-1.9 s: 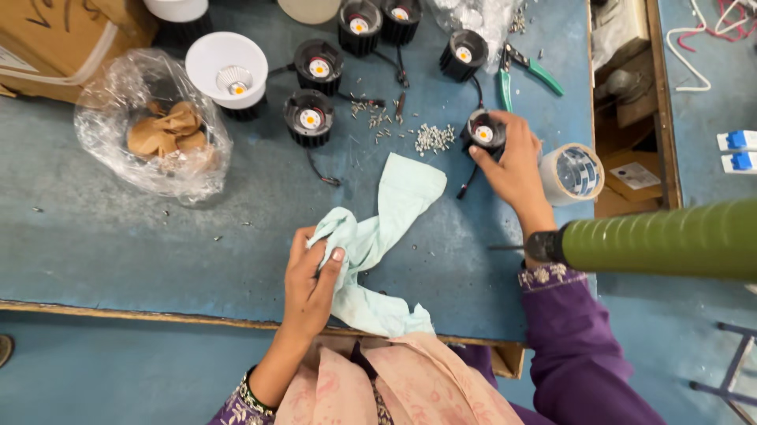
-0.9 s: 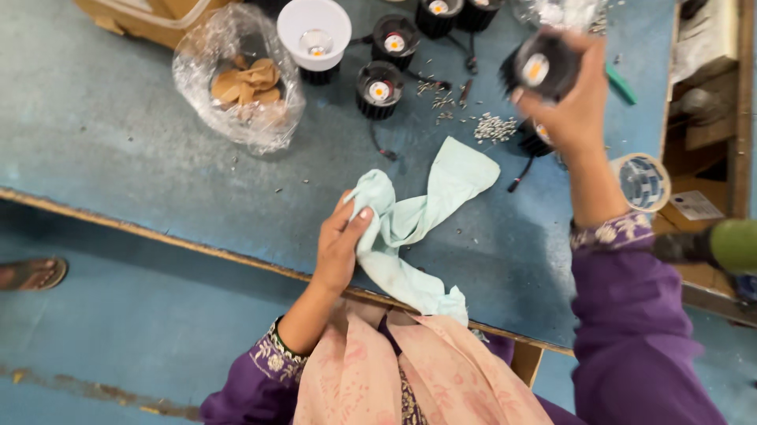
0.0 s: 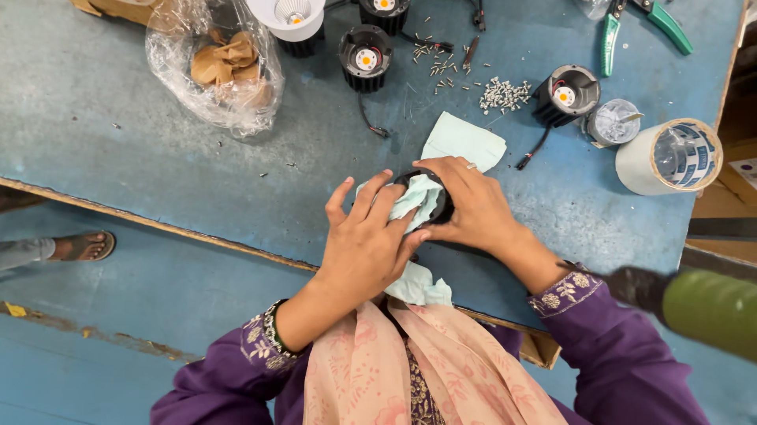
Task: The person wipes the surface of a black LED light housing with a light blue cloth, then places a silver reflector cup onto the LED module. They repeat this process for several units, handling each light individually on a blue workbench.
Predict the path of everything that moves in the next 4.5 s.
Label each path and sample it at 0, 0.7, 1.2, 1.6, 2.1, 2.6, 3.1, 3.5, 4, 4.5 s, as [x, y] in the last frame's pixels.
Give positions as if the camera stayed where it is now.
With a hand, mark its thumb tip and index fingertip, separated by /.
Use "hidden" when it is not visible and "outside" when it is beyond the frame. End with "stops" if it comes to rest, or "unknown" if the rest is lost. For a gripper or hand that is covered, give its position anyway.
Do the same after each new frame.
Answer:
light blue cloth: [414, 213] [407, 218] [386, 226] [370, 233] [391, 216] [390, 209] [383, 208] [384, 215] [423, 215] [422, 217]
black LED housing: [426, 197] [418, 200] [418, 206] [421, 209] [495, 56] [506, 41] [518, 25] [528, 11] stops
black LED housing: outside outside outside outside outside outside outside [439, 178] [438, 196] [436, 198]
left hand: [424, 234]/[414, 208] [424, 244]/[410, 210] [375, 208]/[380, 188] [353, 211]/[347, 181] [364, 199]/[352, 178] [370, 194]/[363, 174] [368, 190]/[360, 166] [366, 190]/[364, 174] [435, 234]/[424, 208] [437, 249]/[427, 220]
right hand: [418, 231]/[420, 164] [413, 226]/[413, 166] [413, 228]/[413, 174] [425, 235]/[412, 182] [489, 83]/[514, 27] outside outside [461, 206]/[468, 170] [441, 221]/[440, 163] [439, 224]/[437, 169]

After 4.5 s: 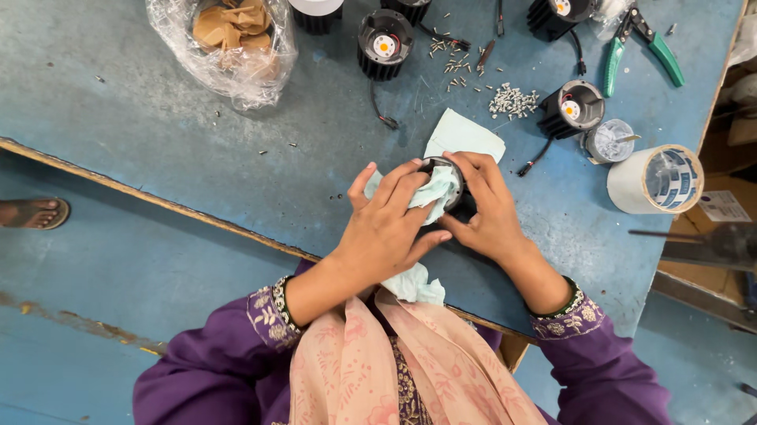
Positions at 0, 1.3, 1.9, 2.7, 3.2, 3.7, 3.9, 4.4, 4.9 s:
light blue cloth: [428, 203] [427, 202] [389, 205] [400, 195] [405, 190] [401, 190] [399, 194] [420, 206] [428, 212]
black LED housing: [445, 185] [449, 188] [454, 186] [472, 25] outside outside outside outside hidden
black LED housing: outside outside outside outside outside outside [504, 62] [444, 195] [447, 201]
left hand: [440, 236]/[433, 206] [436, 217]/[431, 200] [354, 163]/[372, 149] [375, 166]/[389, 153] [379, 167]/[397, 155] [388, 178]/[391, 153] [384, 174]/[391, 150] [434, 236]/[423, 198] [410, 226]/[412, 222]
right hand: [441, 213]/[448, 156] [443, 217]/[455, 159] [446, 217]/[459, 157] [454, 51]/[503, 1] outside outside [479, 100]/[527, 38] [437, 222]/[439, 163] [434, 226]/[436, 167]

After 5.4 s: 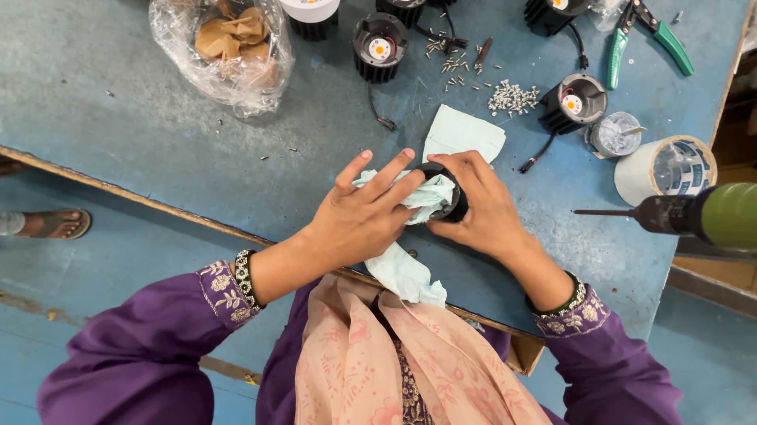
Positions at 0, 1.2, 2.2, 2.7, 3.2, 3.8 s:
light blue cloth: [423, 203] [422, 222] [396, 206] [414, 207] [423, 215] [368, 216]
left hand: [406, 211]/[407, 205] [418, 237]/[419, 226] [389, 213]/[398, 196] [406, 225]/[415, 209] [413, 231]/[415, 221] [300, 201]/[308, 186]

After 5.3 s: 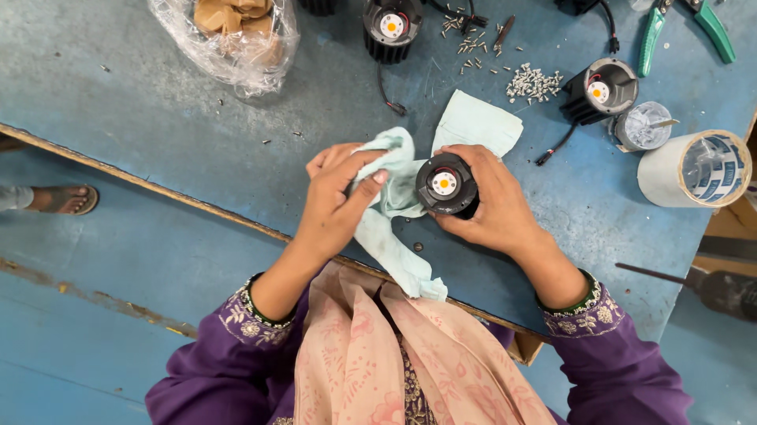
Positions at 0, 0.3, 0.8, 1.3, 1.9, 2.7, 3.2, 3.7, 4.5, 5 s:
light blue cloth: [396, 195] [428, 187] [428, 188] [376, 201] [402, 199] [410, 185] [402, 205] stops
black LED housing: [446, 185] [452, 187] [449, 187] [444, 188] [519, 223] [486, 213] [463, 217] [450, 210] [451, 212] [469, 216]
left hand: [386, 178]/[390, 158] [429, 200]/[456, 180] [421, 197]/[432, 171] [334, 179]/[328, 158] [349, 168]/[346, 135] [417, 243]/[419, 230] [423, 229]/[434, 216] outside outside outside
right hand: [436, 213]/[446, 153] [441, 214]/[446, 151] [437, 218]/[445, 155] [438, 215]/[442, 155] [492, 241]/[524, 192] [460, 238]/[490, 182] [486, 229]/[506, 180] [479, 189]/[478, 188] [479, 199]/[476, 183] [491, 193]/[490, 181]

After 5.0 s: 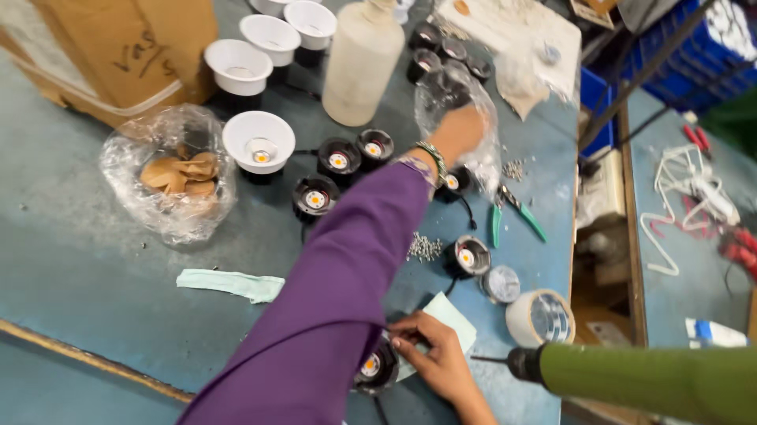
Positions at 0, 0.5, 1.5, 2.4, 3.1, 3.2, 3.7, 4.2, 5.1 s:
silver reflector cup: hidden hidden hidden hidden hidden [417, 200] [382, 260] [309, 355] [311, 358]
silver reflector cup: hidden hidden hidden [406, 228] [432, 240] stops
silver reflector cup stack: hidden hidden hidden hidden [420, 209] [413, 216] [407, 235] stops
clear plastic bag of reflectors: [458, 120] [462, 130] [449, 131] [452, 152] [452, 152] [452, 152] hidden hidden hidden
left hand: [487, 124]/[493, 120] [479, 143]/[484, 129] [458, 145]/[456, 139] [388, 213]/[396, 208] [415, 222]/[435, 197] [418, 212]/[433, 187] [369, 265]/[377, 248] [301, 381]/[311, 364] [307, 375]/[321, 333]
right hand: [393, 342]/[392, 329] [393, 344]/[394, 331] [387, 343]/[387, 328] [387, 346]/[385, 330] [388, 350]/[386, 333] [389, 349]/[387, 332] [387, 388]/[385, 335] [371, 409]/[379, 341] [364, 398]/[393, 339]

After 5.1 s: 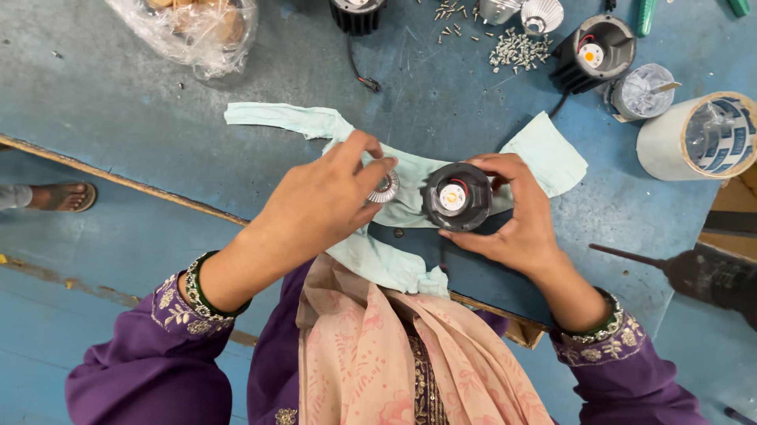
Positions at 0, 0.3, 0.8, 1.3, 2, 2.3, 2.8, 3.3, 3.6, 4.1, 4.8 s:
black LED housing: [457, 197] [453, 198] [450, 199] [451, 201] [449, 201] [450, 200] [456, 201] [456, 201] [454, 199] [289, 27] hidden
silver reflector cup: [382, 185] [421, 192] [437, 189] [453, 201] [450, 201] [450, 200] [456, 201] [456, 200] [455, 198] [282, 21] hidden
left hand: [382, 203]/[391, 159] [425, 220]/[425, 168] [430, 205]/[437, 169] [457, 223]/[455, 174] [459, 232]/[464, 172] [435, 188]/[448, 154] [441, 199]/[455, 168] [444, 200]/[455, 166] [457, 247]/[467, 155] [327, 66]/outside [371, 28]/outside
right hand: [445, 226]/[478, 164] [426, 229]/[471, 165] [440, 237]/[456, 165] [444, 235]/[458, 165] [446, 245]/[465, 163] [481, 193]/[474, 161] [477, 198]/[465, 173] [480, 197]/[468, 170] [524, 169]/[499, 146] [509, 168]/[491, 152] [485, 183]/[480, 165]

